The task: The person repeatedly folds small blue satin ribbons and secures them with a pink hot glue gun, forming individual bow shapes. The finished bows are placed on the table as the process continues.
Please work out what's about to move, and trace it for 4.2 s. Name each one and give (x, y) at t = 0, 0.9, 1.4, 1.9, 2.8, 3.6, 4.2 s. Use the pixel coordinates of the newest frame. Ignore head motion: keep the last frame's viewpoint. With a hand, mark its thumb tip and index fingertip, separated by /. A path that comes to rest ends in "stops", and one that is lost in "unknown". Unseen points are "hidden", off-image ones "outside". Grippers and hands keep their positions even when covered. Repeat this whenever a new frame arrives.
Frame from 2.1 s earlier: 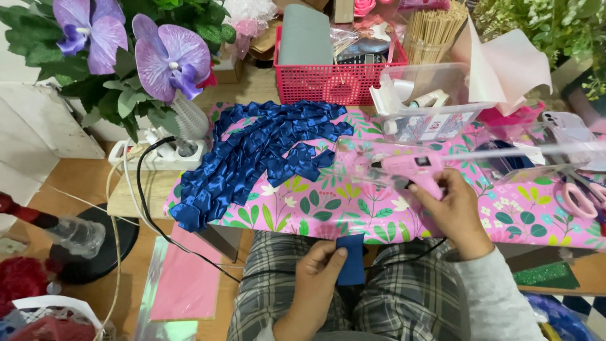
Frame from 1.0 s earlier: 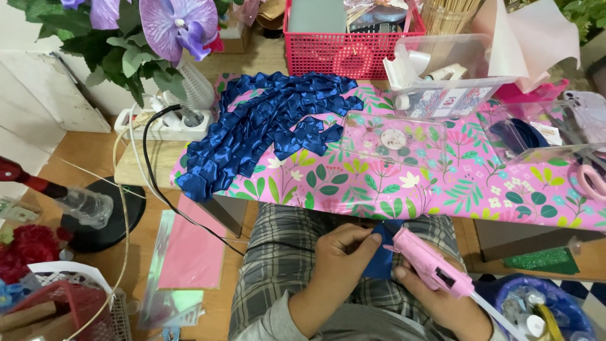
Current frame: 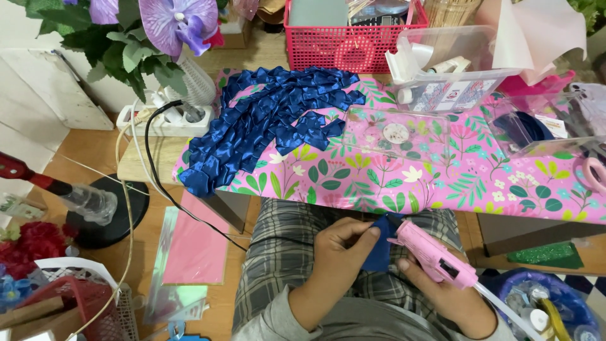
pink hot glue gun: (434, 254) (437, 254) (461, 260) (407, 279) (416, 274) (412, 273) (437, 145)
small blue satin ribbon piece: (380, 243) (376, 244) (365, 230) (366, 226) (358, 225) (355, 229) (349, 222)
left hand: (377, 230)/(380, 231) (371, 230)/(376, 230) (356, 221)/(357, 228) (357, 219)/(358, 224) (350, 217)/(347, 230) (347, 219)/(350, 224) (339, 214)/(334, 230)
right hand: (403, 265)/(406, 229) (406, 262)/(410, 255) (421, 267)/(429, 267) (381, 289)/(371, 265) (390, 284)/(385, 259) (389, 284)/(383, 250) (430, 165)/(440, 144)

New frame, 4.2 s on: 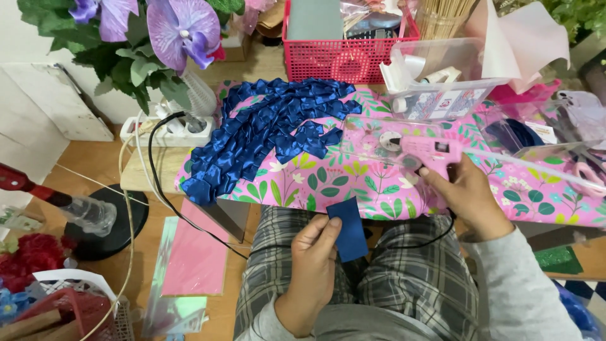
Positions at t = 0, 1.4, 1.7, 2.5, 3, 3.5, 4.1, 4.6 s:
pink hot glue gun: (431, 153) (408, 147) stops
small blue satin ribbon piece: (347, 229) (391, 265) (390, 265) (396, 272) (396, 275) (394, 272) (397, 271) (391, 272)
left hand: (337, 222)/(332, 238) (387, 253)/(393, 240) (391, 261)/(395, 238) (392, 264)/(397, 254) (392, 266)/(399, 257) (393, 271)/(402, 257) (393, 268)/(398, 265) (391, 265)/(399, 259)
right hand: (425, 173)/(434, 152) (403, 254)/(399, 241) (405, 260)/(396, 240) (410, 257)/(400, 239) (411, 255)/(399, 252) (406, 258)/(403, 255) (410, 263)/(407, 254) (412, 264)/(400, 256)

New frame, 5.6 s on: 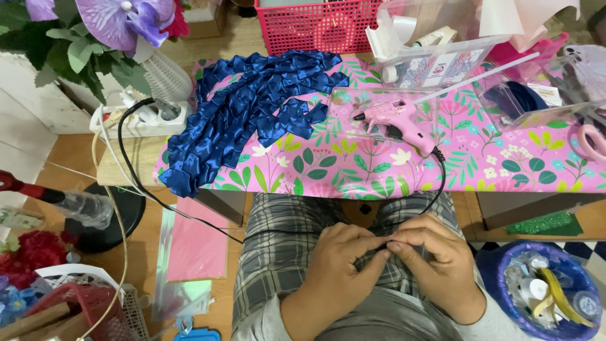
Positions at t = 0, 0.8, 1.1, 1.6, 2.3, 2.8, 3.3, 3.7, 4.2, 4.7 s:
small blue satin ribbon piece: (384, 245) (372, 233) (375, 231) (377, 231) (380, 239) (369, 226) (378, 227) (380, 229) (379, 225) (383, 225)
left hand: (388, 252)/(390, 241) (363, 229)/(358, 245) (364, 226)/(359, 242) (374, 231)/(376, 244) (369, 231)/(372, 228) (351, 222)/(356, 218) (356, 222)/(358, 225) (359, 224)/(363, 224) (367, 228)/(372, 224) (368, 229)/(369, 230)
right hand: (391, 242)/(391, 243) (396, 236)/(383, 221) (391, 248)/(376, 238) (387, 248)/(372, 233) (385, 249)/(388, 255) (414, 225)/(383, 221) (398, 243)/(381, 206) (399, 244)/(385, 210) (394, 234)/(389, 204) (402, 230)/(404, 202)

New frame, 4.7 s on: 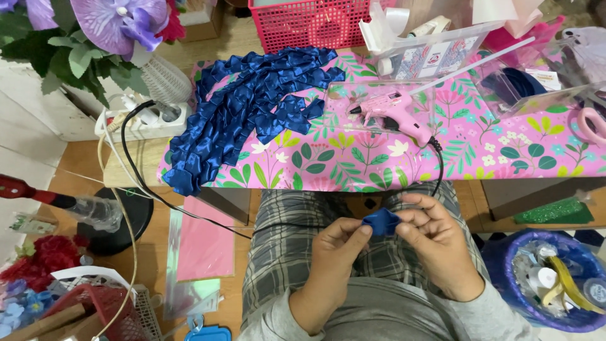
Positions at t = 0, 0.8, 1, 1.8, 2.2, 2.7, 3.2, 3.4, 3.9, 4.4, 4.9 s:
small blue satin ribbon piece: (382, 223) (386, 230) (384, 231) (319, 165) hidden hidden hidden hidden hidden hidden hidden
left hand: (367, 227)/(367, 228) (380, 233)/(384, 237) (374, 229)/(378, 228) (312, 169)/(307, 153) (276, 131)/(267, 111) (270, 127)/(266, 114) (262, 125)/(255, 113) (260, 123)/(254, 112) (260, 121)/(252, 109) (262, 124)/(254, 111) (254, 124)/(250, 114)
right hand: (401, 227)/(403, 199) (391, 235)/(394, 249) (421, 238)/(384, 202) (478, 183)/(454, 166) outside (519, 72)/(528, 48) (543, 52)/(571, 27) (551, 50)/(583, 23) (534, 67)/(539, 39) (498, 85)/(513, 60) (549, 42)/(567, 17)

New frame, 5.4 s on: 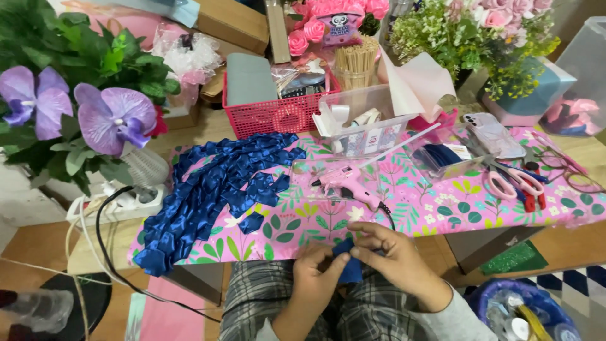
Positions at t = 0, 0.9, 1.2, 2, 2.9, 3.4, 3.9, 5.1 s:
pink hot glue gun: (347, 183) (353, 185) (425, 236) (406, 294) (422, 290) (415, 289) (434, 292) (382, 317)
small blue satin ribbon piece: (347, 261) (317, 252) (324, 266) (344, 294) (340, 290) (342, 292) (339, 285) (326, 273)
left hand: (346, 255)/(337, 264) (311, 246)/(307, 264) (318, 256)/(298, 286) (341, 277)/(323, 307) (336, 277)/(323, 306) (339, 279)/(329, 306) (334, 274)/(322, 304) (320, 266)/(310, 294)
right hand: (354, 251)/(347, 224) (357, 201)/(367, 197) (399, 257)/(396, 234) (382, 306)/(391, 300) (393, 293)/(401, 271) (391, 296)/(397, 289) (405, 292)/(407, 281) (364, 326)/(386, 329)

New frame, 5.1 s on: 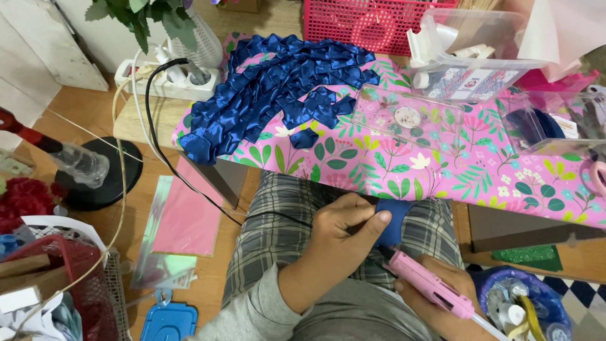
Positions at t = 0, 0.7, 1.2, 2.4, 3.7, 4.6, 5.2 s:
pink hot glue gun: (431, 284) (446, 284) (444, 266) (447, 132) stops
small blue satin ribbon piece: (390, 224) (386, 224) (385, 223) (396, 239) (398, 247) (403, 258) (398, 257)
left hand: (386, 214)/(364, 239) (382, 214)/(364, 238) (377, 212)/(354, 239) (391, 221)/(358, 241) (397, 236)/(404, 221) (405, 250)/(408, 242) (399, 251)/(406, 241)
right hand: (397, 282)/(421, 293) (409, 277)/(426, 291) (414, 273)/(434, 281) (424, 231)/(418, 202) (415, 244)/(412, 222) (428, 245)/(421, 230) (423, 257)/(408, 243)

